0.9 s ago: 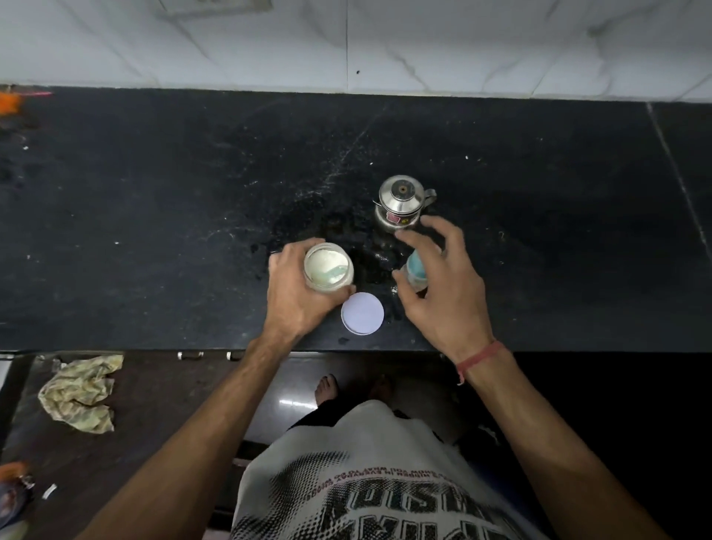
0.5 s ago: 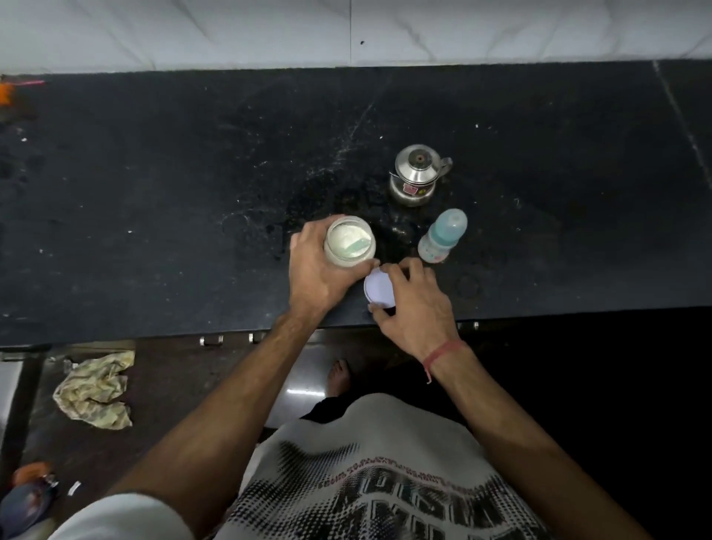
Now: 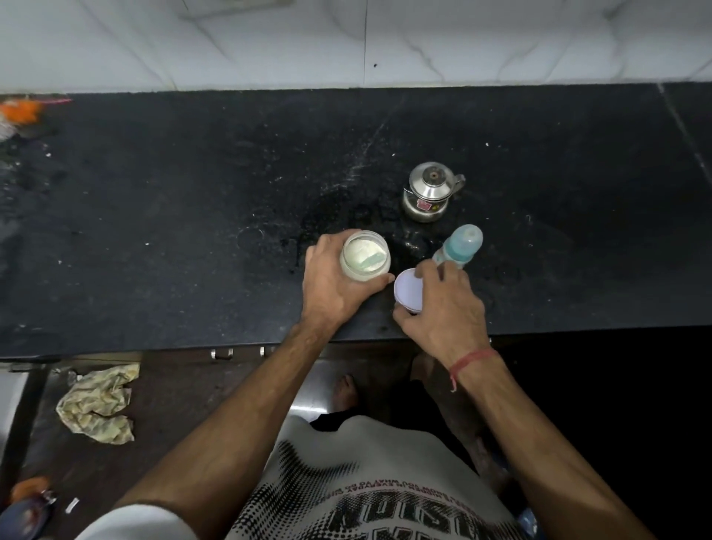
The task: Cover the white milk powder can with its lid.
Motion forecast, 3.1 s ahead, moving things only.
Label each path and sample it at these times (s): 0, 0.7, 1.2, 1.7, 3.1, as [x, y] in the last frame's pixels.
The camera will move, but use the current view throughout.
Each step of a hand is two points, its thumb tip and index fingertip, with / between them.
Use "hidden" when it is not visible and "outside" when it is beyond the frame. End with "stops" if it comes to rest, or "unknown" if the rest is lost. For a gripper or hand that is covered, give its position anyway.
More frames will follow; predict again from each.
round pale lavender lid: [414, 289] [366, 241] [362, 253] stops
left hand: [394, 278]/[367, 237] [382, 270]/[358, 235] [374, 271]/[357, 235] [374, 270]/[358, 234] [378, 275]/[356, 237]
right hand: [396, 308]/[420, 272] [355, 267]/[376, 253] [346, 273]/[356, 226] [334, 265]/[376, 228] [340, 267]/[374, 232]

